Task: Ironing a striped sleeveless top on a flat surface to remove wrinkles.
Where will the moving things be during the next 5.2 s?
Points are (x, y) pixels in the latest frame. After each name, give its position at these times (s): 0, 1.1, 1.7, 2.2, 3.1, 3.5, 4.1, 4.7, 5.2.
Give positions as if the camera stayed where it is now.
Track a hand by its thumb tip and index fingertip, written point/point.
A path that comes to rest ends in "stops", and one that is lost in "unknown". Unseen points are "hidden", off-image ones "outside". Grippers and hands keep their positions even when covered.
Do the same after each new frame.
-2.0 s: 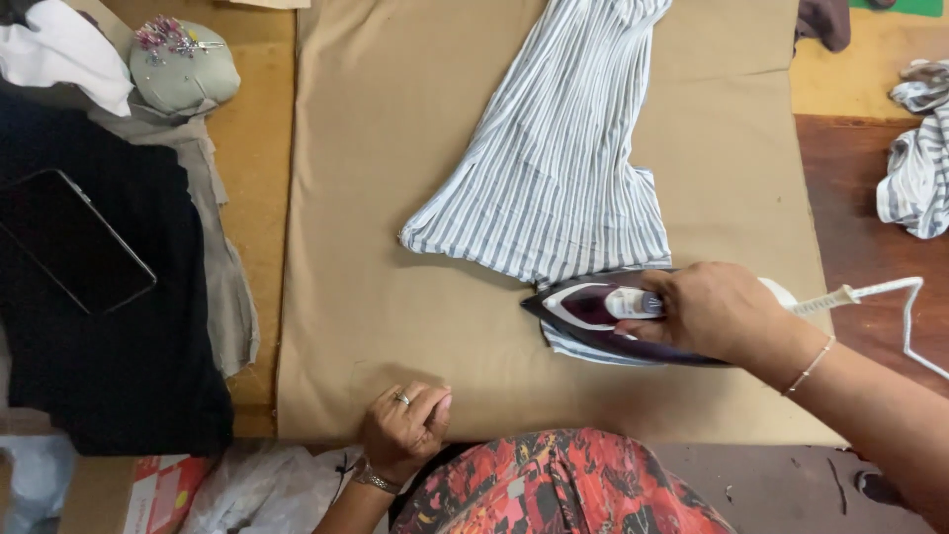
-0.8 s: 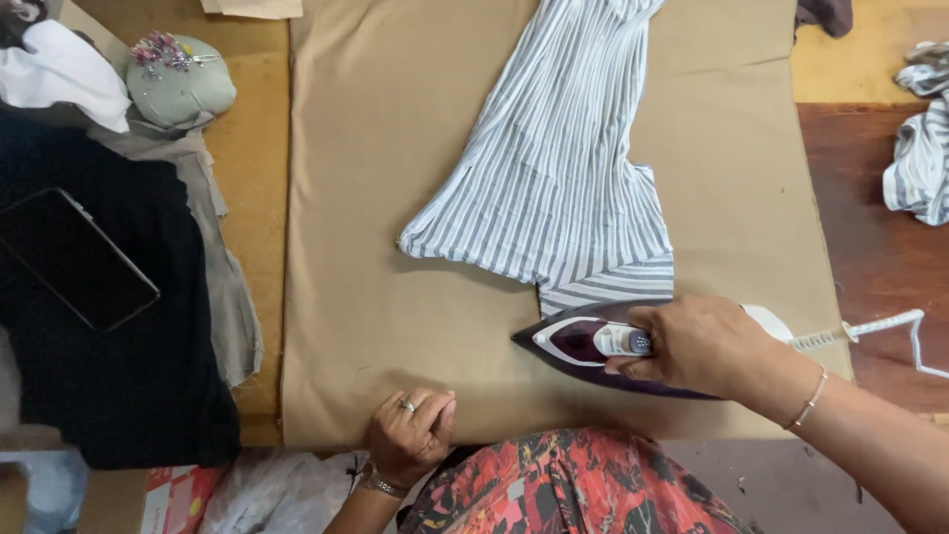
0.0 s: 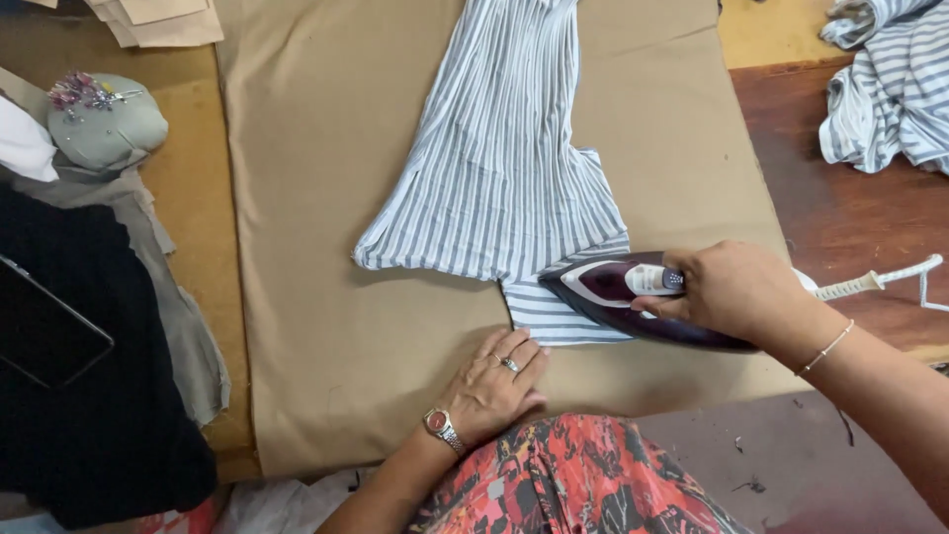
purple and white steam iron: (664, 298) (813, 213) (821, 105) (809, 123) stops
grey and white striped top: (500, 171) (500, 171) (500, 164) (500, 169) (414, 262) (389, 251) (372, 249) (426, 248) (425, 276)
left hand: (546, 399)/(547, 353) (541, 383)/(542, 361) (606, 251)/(600, 233) (489, 261)/(504, 271) (406, 173)/(404, 154) (550, 250)/(535, 254) (474, 215)/(466, 173) (561, 357)/(557, 316) (518, 390)/(515, 403)
right hand: (639, 305)/(687, 288) (799, 175)/(871, 209) (797, 143)/(825, 135) (569, 233)/(632, 166) (621, 239)/(625, 225) (555, 273)/(552, 271) (546, 239)/(551, 261) (647, 300)/(655, 289) (642, 254)/(649, 253)

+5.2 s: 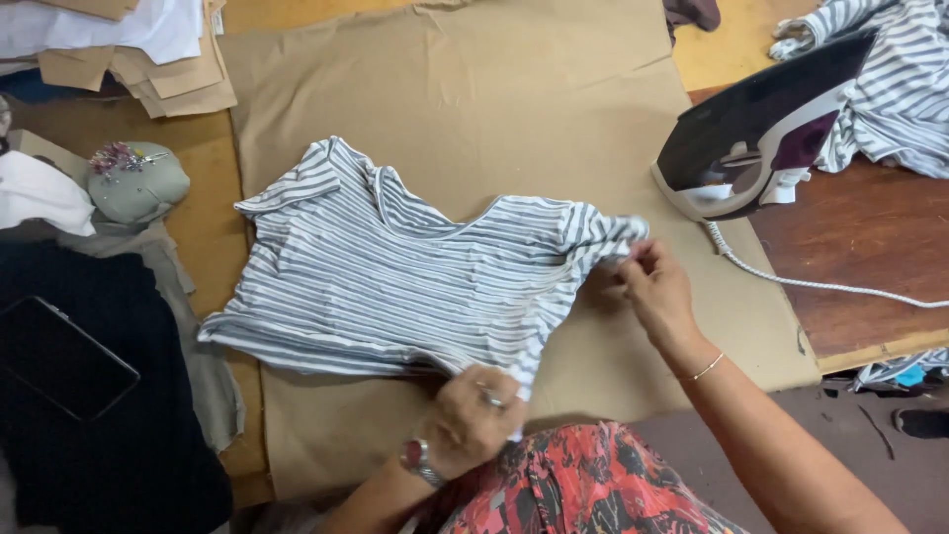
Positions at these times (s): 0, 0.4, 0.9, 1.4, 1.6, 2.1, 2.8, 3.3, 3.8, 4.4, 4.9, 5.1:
grey and white striped top: (415, 285) (389, 254) (433, 280) (422, 282) (426, 273) (428, 269) (418, 269) (423, 272) (424, 274) (422, 275) stops
left hand: (508, 388)/(507, 401) (241, 392)/(217, 406) (503, 433)/(518, 399) (546, 235)/(544, 221) (552, 224)/(551, 220) (538, 189)/(528, 187) (601, 258)/(603, 219) (610, 258)/(606, 216) (630, 328)/(636, 299) (621, 301)/(626, 291) (612, 276)/(628, 273) (617, 292)/(633, 280)
right hand: (621, 259)/(627, 258) (676, 123)/(690, 125) (629, 314)/(635, 297) (655, 280)/(665, 279) (614, 228)/(632, 242) (669, 216)/(677, 200) (610, 299)/(622, 287) (636, 294)/(655, 290) (634, 236)/(648, 242) (640, 235)/(663, 224) (632, 295)/(644, 288) (650, 292)/(660, 286)

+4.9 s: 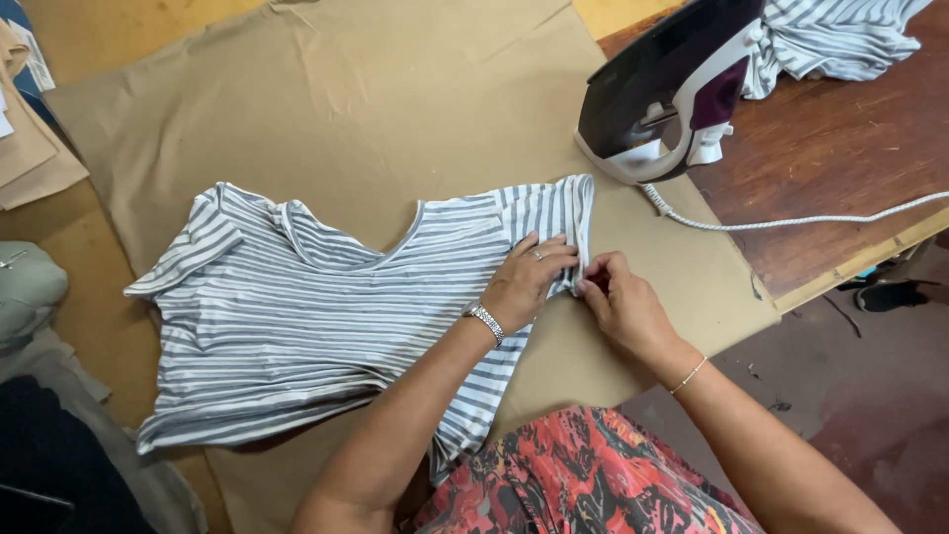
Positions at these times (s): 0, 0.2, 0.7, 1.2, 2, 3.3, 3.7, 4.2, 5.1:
grey and white striped top: (356, 314) (357, 315) (360, 314) (365, 316) (379, 310) (377, 308) (377, 309) (369, 312) (361, 314)
left hand: (562, 267)/(579, 259) (572, 282)/(584, 265) (541, 271)/(531, 276) (483, 183)/(486, 178) (437, 211)/(430, 211) (410, 185)/(427, 181) (408, 193)/(432, 184) (440, 204)/(445, 204) (530, 254)/(475, 195)
right hand: (586, 284)/(597, 272) (604, 275)/(614, 266) (559, 230)/(547, 212) (538, 242)/(541, 210) (498, 262)/(510, 197) (496, 259)/(509, 197) (497, 258)/(509, 197) (506, 261)/(522, 198) (655, 156)/(691, 131)

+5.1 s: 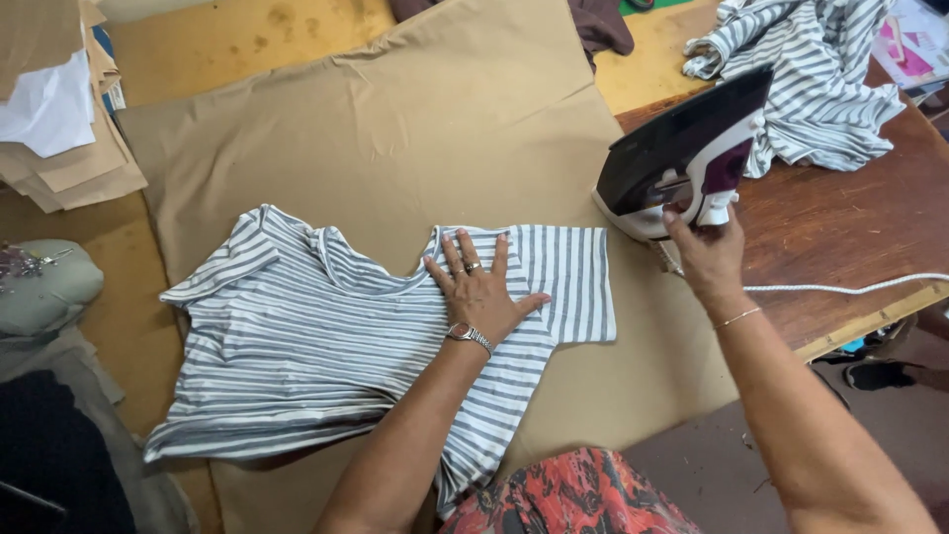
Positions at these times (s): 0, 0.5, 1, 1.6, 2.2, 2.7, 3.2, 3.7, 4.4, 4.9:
purple and white steam iron: (685, 159) (625, 359) (619, 317) (590, 298) (530, 261) (561, 268) (595, 274) (626, 285) (599, 327) (588, 318)
left hand: (547, 295)/(500, 237) (482, 267)/(482, 241) (461, 258)/(466, 244) (449, 237)/(457, 233) (425, 227)/(425, 214) (449, 261)/(444, 214) (451, 261)/(446, 219) stops
right hand: (666, 217)/(697, 198) (622, 328)/(643, 349) (614, 285)/(631, 311) (577, 280)/(600, 275) (506, 253)/(537, 233) (529, 251)/(560, 232) (565, 251)/(595, 227) (599, 253)/(632, 239) (587, 285)/(616, 308) (574, 285)/(601, 302)

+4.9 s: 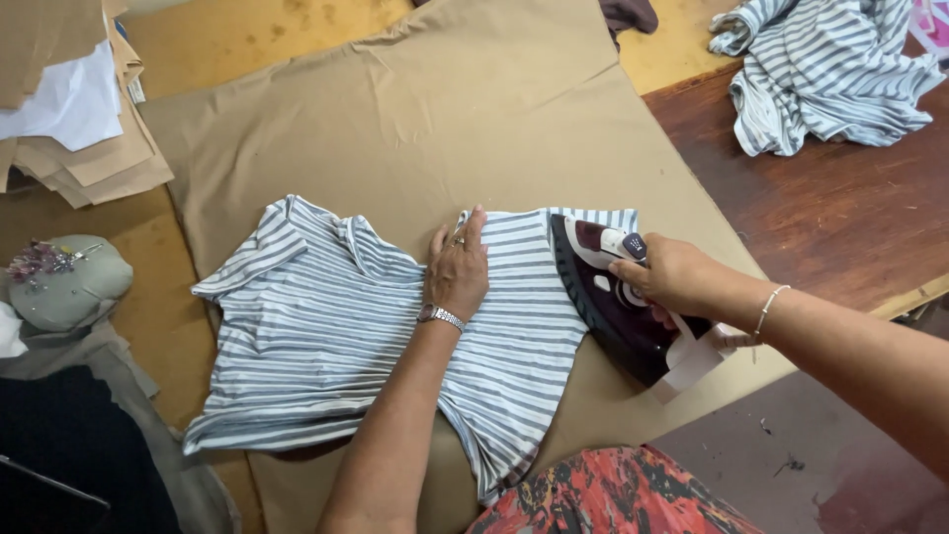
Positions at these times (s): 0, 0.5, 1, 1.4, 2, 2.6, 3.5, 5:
purple and white steam iron: (632, 301) (645, 320) (657, 277) (669, 267) (648, 331) (652, 331) (695, 64) (714, 83)
grey and white striped top: (403, 329) (403, 329) (403, 329) (403, 329) (403, 329) (403, 329) (403, 329) (464, 253)
left hand: (483, 246)/(479, 208) (482, 246)/(480, 208) (480, 247)/(478, 211) (480, 248)/(480, 211) (479, 247)/(479, 211) (480, 245)/(480, 210) (480, 250)/(462, 211) (520, 345)/(522, 337)
right hand: (614, 268)/(642, 285) (628, 283)/(657, 294) (647, 237)/(675, 244) (658, 228)/(687, 233) (641, 307)/(668, 322) (646, 308)/(671, 316) (692, 115)/(725, 79) (670, 301)/(666, 297)

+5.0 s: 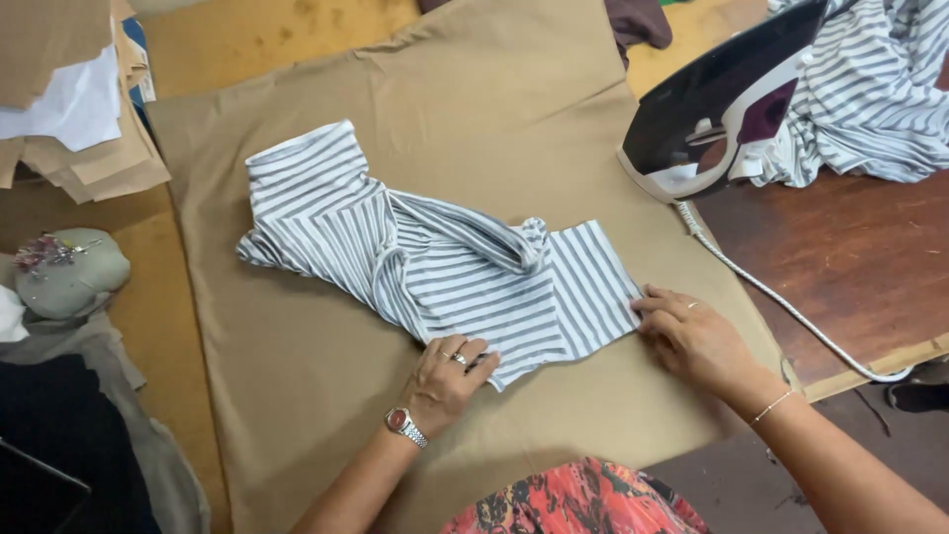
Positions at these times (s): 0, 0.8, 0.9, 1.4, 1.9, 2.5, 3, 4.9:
purple and white steam iron: (716, 108) (717, 198) (701, 294) (605, 317) (605, 318) (647, 329) (657, 329) (706, 134)
grey and white striped top: (445, 267) (439, 263) (439, 263) (439, 263) (439, 263) (439, 263) (439, 263) (423, 243)
left hand: (492, 365)/(495, 356) (543, 298)/(545, 256) (547, 386)/(550, 340) (515, 372)/(520, 376) (520, 376)/(522, 375) (518, 378)/(521, 375) (518, 379)/(522, 376) (297, 356)/(288, 342)
right hand: (654, 331)/(649, 327) (733, 225)/(748, 226) (721, 293)/(737, 300) (598, 286)/(620, 308) (589, 284)/(616, 301) (639, 295)/(665, 301) (649, 296)/(673, 310) (586, 126)/(597, 124)

